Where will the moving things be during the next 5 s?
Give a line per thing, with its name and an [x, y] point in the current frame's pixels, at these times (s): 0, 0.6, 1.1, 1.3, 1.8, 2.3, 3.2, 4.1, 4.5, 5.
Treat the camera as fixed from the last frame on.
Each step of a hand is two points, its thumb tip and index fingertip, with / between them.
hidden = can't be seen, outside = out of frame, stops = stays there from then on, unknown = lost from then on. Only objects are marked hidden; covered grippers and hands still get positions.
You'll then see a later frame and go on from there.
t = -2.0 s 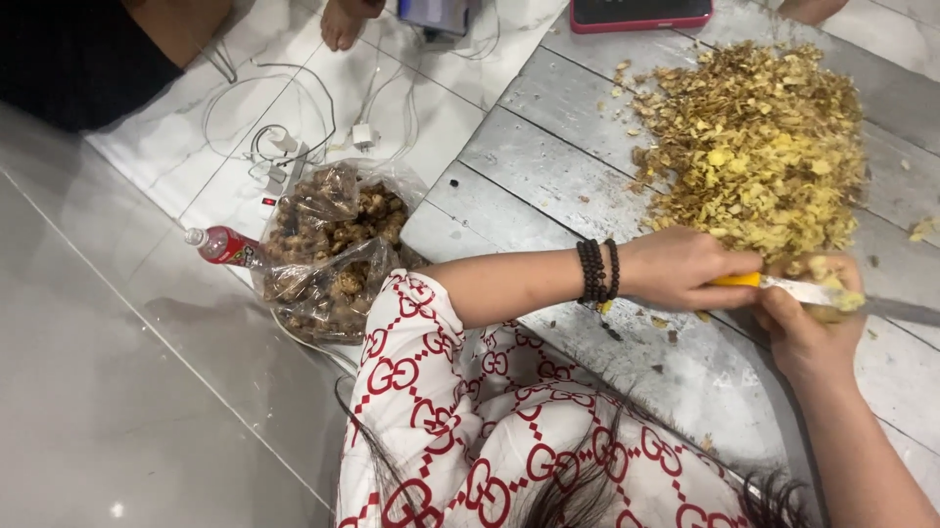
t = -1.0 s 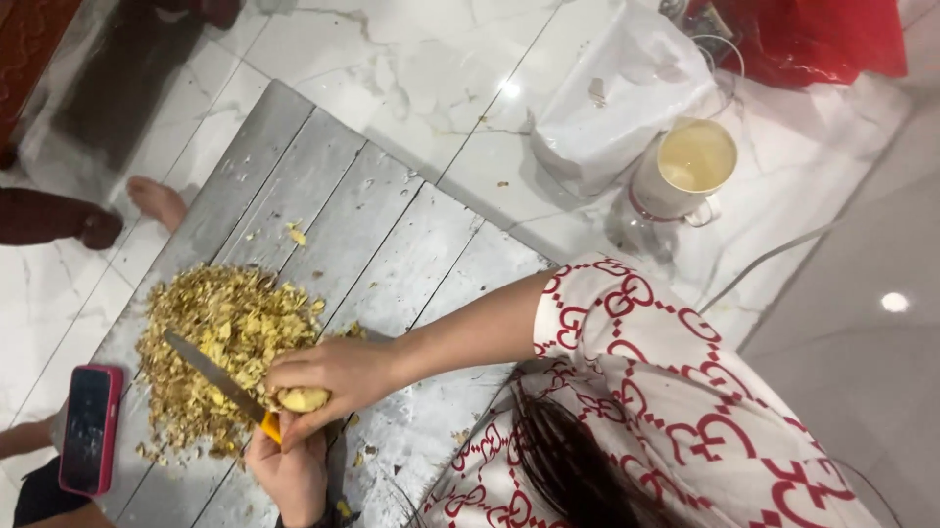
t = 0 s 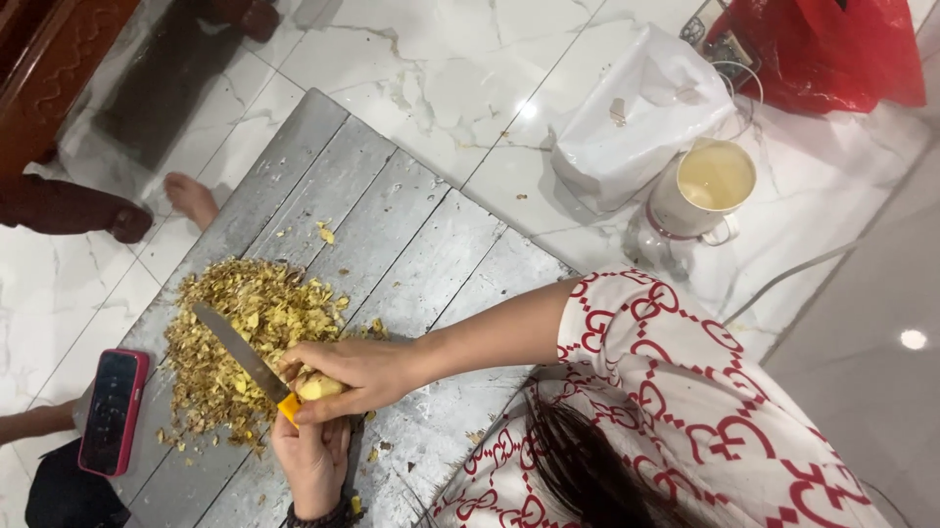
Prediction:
knife with yellow handle: [253, 367] [280, 317] [289, 308] [293, 304] [290, 307] [285, 307] [269, 326] [331, 358] [335, 355] [325, 339]
partly peeled ginger piece: [319, 387] [312, 357] [315, 347] [317, 345] [317, 350] [313, 349] [315, 349] [326, 347] [335, 348] [340, 339]
white plastic bag: [639, 120] [639, 120] [702, 153] [625, 114] [611, 116] [664, 123] [512, 290] stops
left hand: [307, 407]/[314, 409] [297, 367]/[321, 332] [301, 356]/[323, 323] [302, 353]/[326, 322] [301, 355]/[328, 324] [297, 357]/[324, 325] [296, 358]/[311, 348] [317, 400]/[315, 406] [322, 403]/[320, 407] [324, 385]/[316, 392]
right hand: [307, 422]/[284, 374] [454, 176]/[446, 150] [644, 174]/[676, 162] [585, 176]/[611, 148] [584, 193]/[600, 159] [647, 180]/[699, 158] [346, 315]/[324, 298] [331, 389]/[300, 348] [327, 400]/[311, 356] [327, 381]/[321, 354]

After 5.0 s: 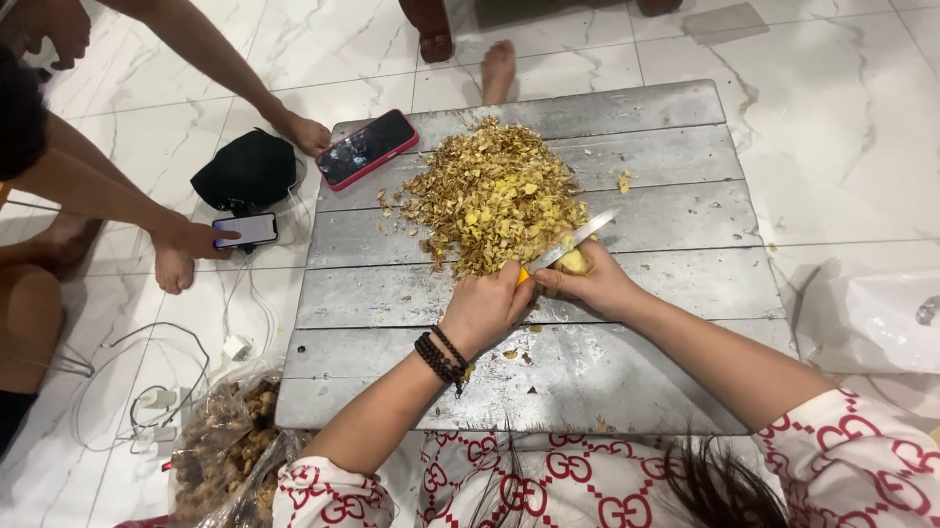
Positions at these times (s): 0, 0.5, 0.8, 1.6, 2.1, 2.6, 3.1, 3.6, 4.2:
knife with yellow handle: [558, 251] [560, 251] [568, 273] [558, 255] [556, 262] [560, 276] [566, 284] [561, 286] [551, 267]
partly peeled ginger piece: [573, 260] [570, 264] [562, 265] [570, 266] [571, 270] [566, 272] [563, 273] [560, 275] [569, 268]
left hand: [532, 287]/[512, 287] [527, 287]/[508, 287] [525, 298]/[509, 297] [528, 286]/[512, 292] [526, 291]/[509, 291] [524, 298]/[507, 296] [522, 298]/[510, 298] [521, 302]/[508, 301] [523, 290]/[508, 294]
right hand: [537, 285]/[544, 261] [531, 282]/[542, 271] [530, 300]/[540, 266] [529, 280]/[546, 275] [529, 286]/[543, 268] [527, 299]/[536, 267] [523, 305]/[533, 271] [525, 307]/[534, 273] [525, 287]/[541, 277]

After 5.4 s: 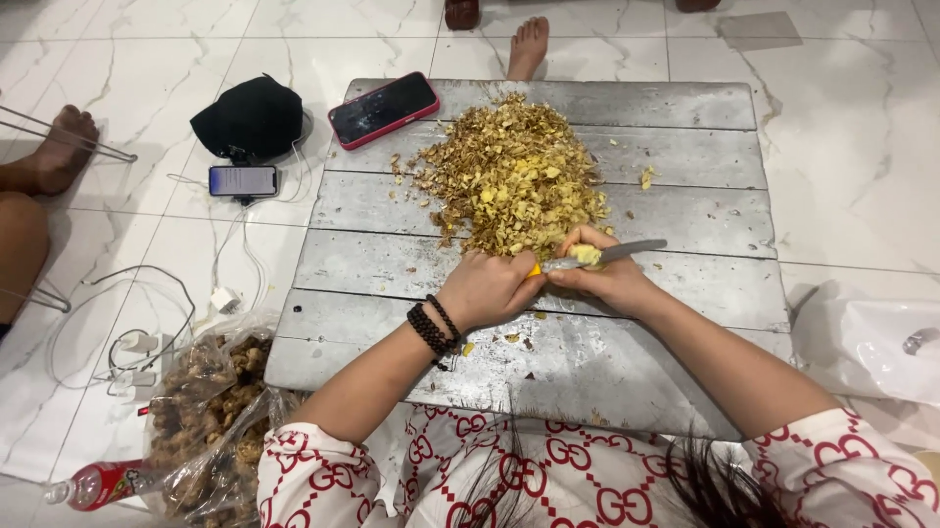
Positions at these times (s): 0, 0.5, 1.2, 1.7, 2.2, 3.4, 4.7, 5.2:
knife with yellow handle: [585, 260] [578, 244] [576, 257] [572, 243] [578, 242] [570, 250] [590, 258] [587, 238]
right hand: [543, 282]/[553, 260] [546, 262]/[560, 259] [539, 272]/[558, 259] [554, 258]/[568, 251] [546, 269]/[548, 214] [559, 263]/[560, 237] [542, 278]/[559, 244] [549, 262]/[563, 261]

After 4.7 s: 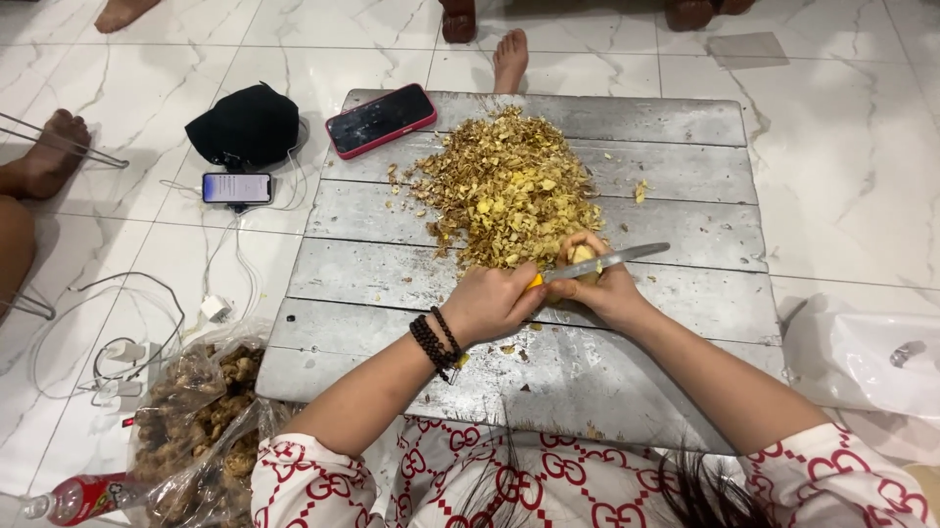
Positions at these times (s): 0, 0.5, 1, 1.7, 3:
knife with yellow handle: [587, 267] [584, 247] [593, 279] [590, 259] [570, 232]
partly peeled ginger piece: [585, 260] [593, 262] [585, 261] [583, 250] [563, 253]
right hand: [540, 286]/[556, 253] [546, 271]/[560, 269] [544, 300]/[556, 265] [547, 281]/[560, 260] [566, 260]/[566, 234]

